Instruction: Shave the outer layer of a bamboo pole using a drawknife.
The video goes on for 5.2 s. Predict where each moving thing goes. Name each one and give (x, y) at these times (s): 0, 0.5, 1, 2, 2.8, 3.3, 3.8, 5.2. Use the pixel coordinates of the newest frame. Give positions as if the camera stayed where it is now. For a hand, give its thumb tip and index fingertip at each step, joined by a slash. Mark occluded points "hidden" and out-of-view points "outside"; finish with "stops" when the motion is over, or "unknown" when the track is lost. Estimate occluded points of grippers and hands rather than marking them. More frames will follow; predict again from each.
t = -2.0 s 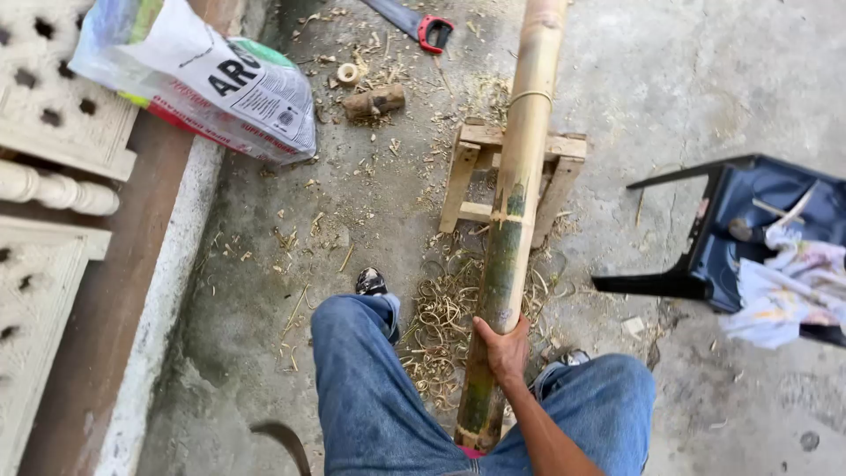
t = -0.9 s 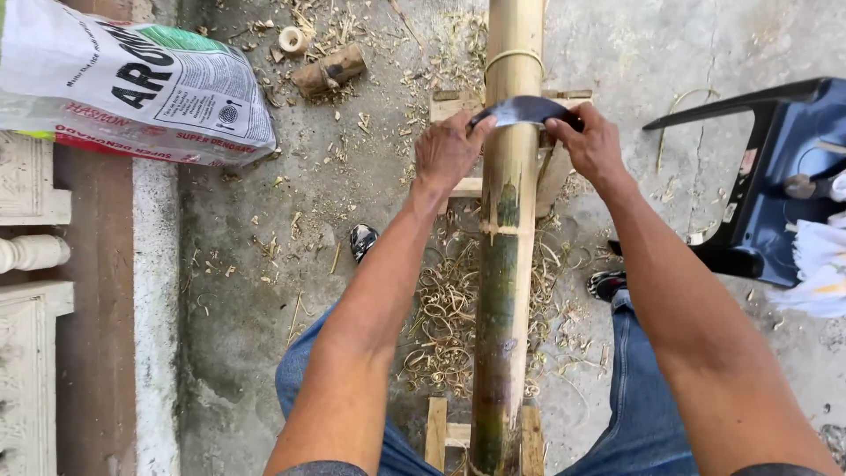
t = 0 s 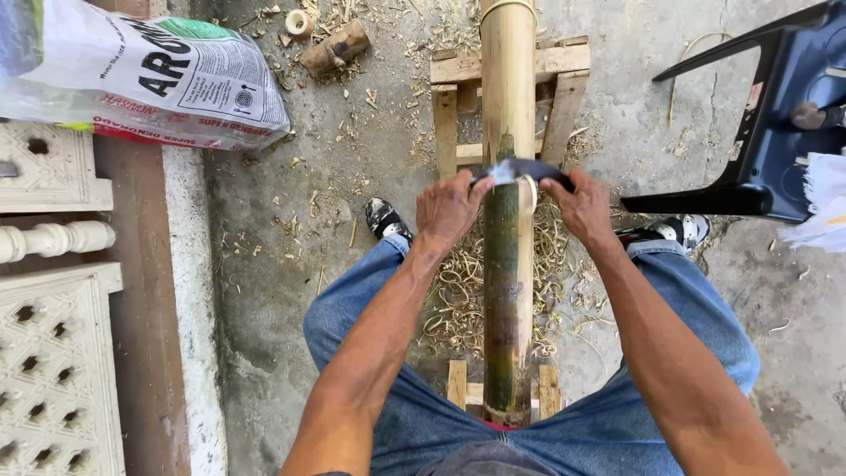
curved steel knife: (509, 169) (501, 225) (505, 120) (499, 367) (506, 95) (506, 180) (497, 329) (499, 346)
left hand: (490, 180)/(466, 194) (487, 233)/(461, 245) (494, 129)/(467, 143) (490, 375)/(466, 380) (495, 105)/(470, 119) (494, 192)/(472, 203) (484, 335)/(457, 334) (487, 354)/(460, 357)
right hand: (542, 179)/(563, 188) (535, 231)/(545, 236) (536, 129)/(545, 138) (525, 375)/(531, 379) (536, 104)/(544, 105) (533, 188)/(548, 190) (528, 344)/(536, 354) (529, 364)/(543, 376)

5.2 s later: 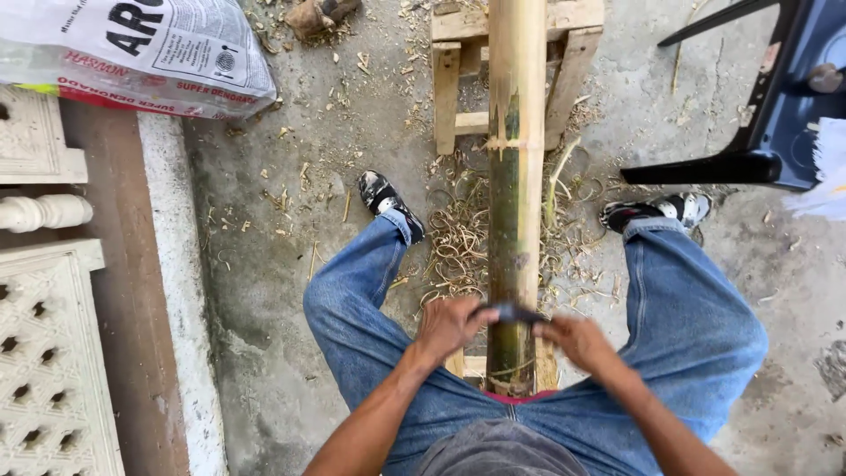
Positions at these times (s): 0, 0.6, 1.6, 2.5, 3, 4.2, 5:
curved steel knife: (508, 312) (518, 114) (517, 207) (506, 132) (506, 125) (512, 54) (507, 278)
left hand: (498, 318)/(469, 323) (504, 128)/(478, 141) (501, 228)/(479, 239) (485, 144)/(469, 159) (489, 139)/(467, 150) (492, 70)/(473, 84) (491, 289)/(468, 297)
right hand: (537, 330)/(550, 342) (550, 125)/(556, 124) (544, 212)/(564, 215) (542, 138)/(549, 136) (542, 132)/(565, 138) (550, 59)/(569, 66) (550, 299)/(555, 284)

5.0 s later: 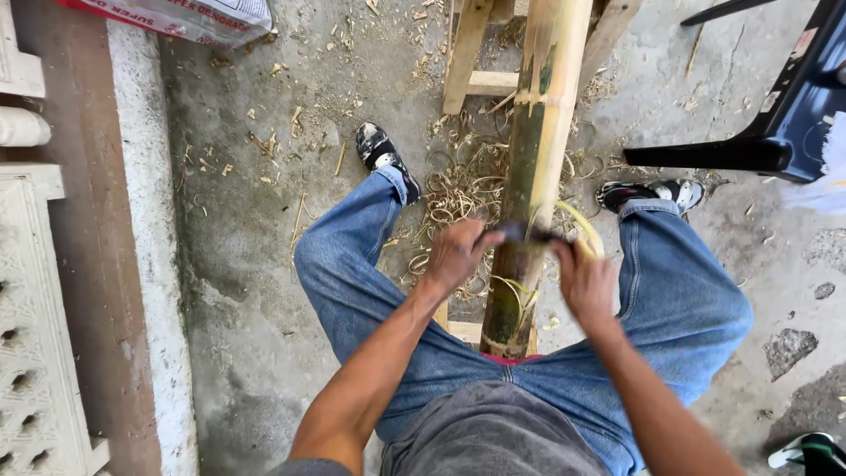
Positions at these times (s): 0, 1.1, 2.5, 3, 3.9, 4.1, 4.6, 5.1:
curved steel knife: (516, 231) (528, 111) (533, 107) (492, 307) (498, 293) (449, 188) (361, 140) (448, 175)
left hand: (499, 240)/(472, 248) (510, 124)/(488, 136) (518, 116)/(492, 129) (486, 301)/(460, 302) (495, 296)/(473, 295) (427, 224)/(420, 238) (352, 187)/(359, 211) (481, 198)/(469, 212)
right hand: (556, 255)/(562, 241) (562, 119)/(584, 137) (567, 118)/(581, 128) (522, 313)/(532, 321) (528, 318)/(532, 315) (529, 288)/(540, 251) (525, 250)/(507, 257) (578, 209)/(610, 188)

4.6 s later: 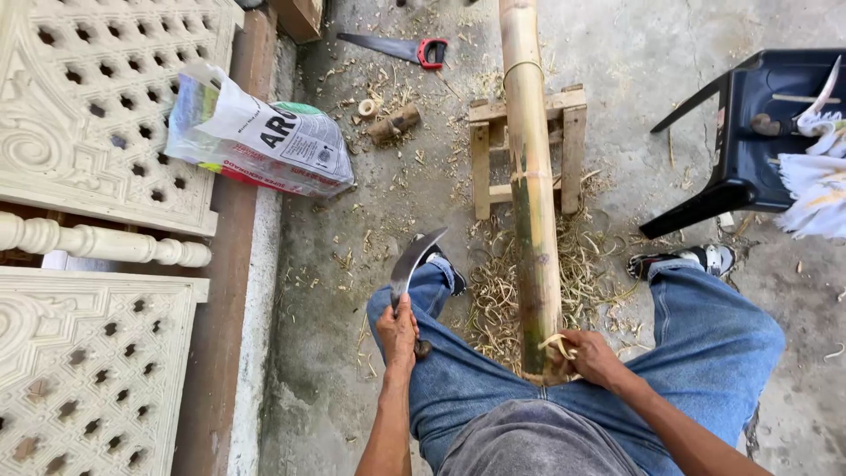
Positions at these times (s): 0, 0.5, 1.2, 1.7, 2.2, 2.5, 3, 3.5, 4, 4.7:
bamboo pole: (531, 180) (531, 180) (536, 195) (530, 213) (528, 216) (523, 223) stops
curved steel knife: (407, 260) (479, 282) (480, 298) (481, 310) (466, 215) (527, 219) (522, 163) (523, 226) (535, 404) (524, 171)
left hand: (403, 295)/(410, 314) (510, 297)/(504, 311) (536, 338)/(556, 345) (513, 339)/(508, 353) (450, 254)/(448, 270) (510, 229)/(490, 247) (513, 165)/(492, 178) (515, 231)/(494, 244) (529, 387)/(503, 388) (514, 173)/(497, 184)
right hand: (565, 341)/(550, 351) (599, 294)/(628, 276) (533, 318)/(582, 302) (527, 326)/(553, 316) (540, 319)/(568, 312) (579, 207)/(587, 201) (543, 172)/(552, 176) (546, 234)/(551, 239) (567, 417)/(568, 418) (543, 177)/(549, 180)

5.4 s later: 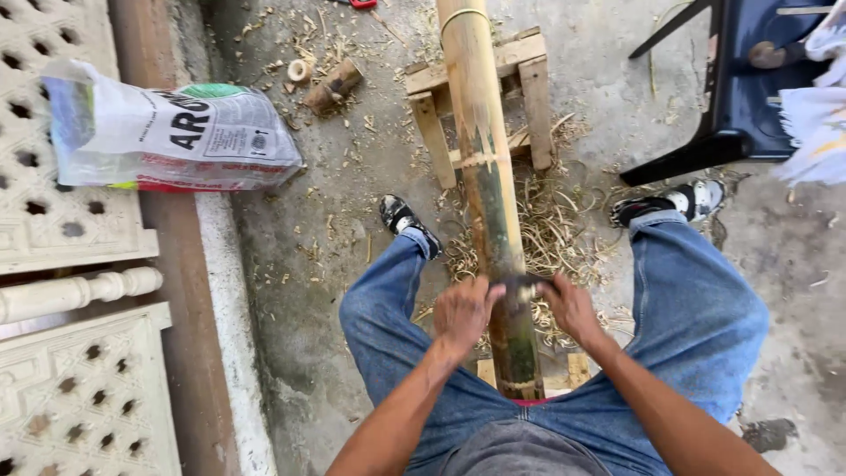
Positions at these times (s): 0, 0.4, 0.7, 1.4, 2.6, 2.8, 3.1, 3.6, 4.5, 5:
curved steel knife: (517, 283) (494, 238) (482, 93) (494, 194) (492, 116) (499, 162) (507, 233) (512, 291) (502, 160) (532, 304)
left hand: (504, 290)/(482, 295) (478, 247)/(459, 255) (469, 109)/(448, 125) (483, 203)/(463, 207) (478, 127)/(460, 139) (490, 173)/(466, 186) (496, 246)/(473, 255) (498, 299)/(472, 310) (489, 179)/(473, 192) (518, 308)/(497, 304)
right hand: (542, 287)/(550, 291) (519, 242)/(532, 240) (507, 99)/(517, 104) (519, 200)/(531, 204) (522, 121)/(532, 126) (522, 171)/(541, 170) (539, 235)/(550, 242) (540, 298)/(554, 305) (532, 167)/(552, 168) unknown

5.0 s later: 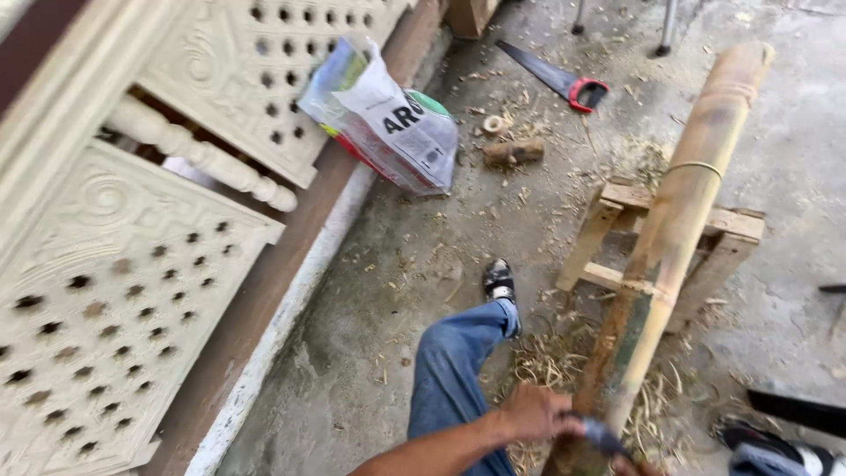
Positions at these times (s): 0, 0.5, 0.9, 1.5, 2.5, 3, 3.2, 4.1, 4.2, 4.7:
curved steel knife: (596, 432) (640, 247) (622, 299) (568, 463) (627, 325) outside (573, 443) outside outside (628, 274)
left hand: (582, 427)/(556, 411) (624, 251)/(600, 254) (611, 302)/(584, 299) (559, 447)/(530, 444) (620, 331)/(591, 325) outside (559, 440)/(532, 433) outside/(515, 472) outside (608, 281)/(584, 284)

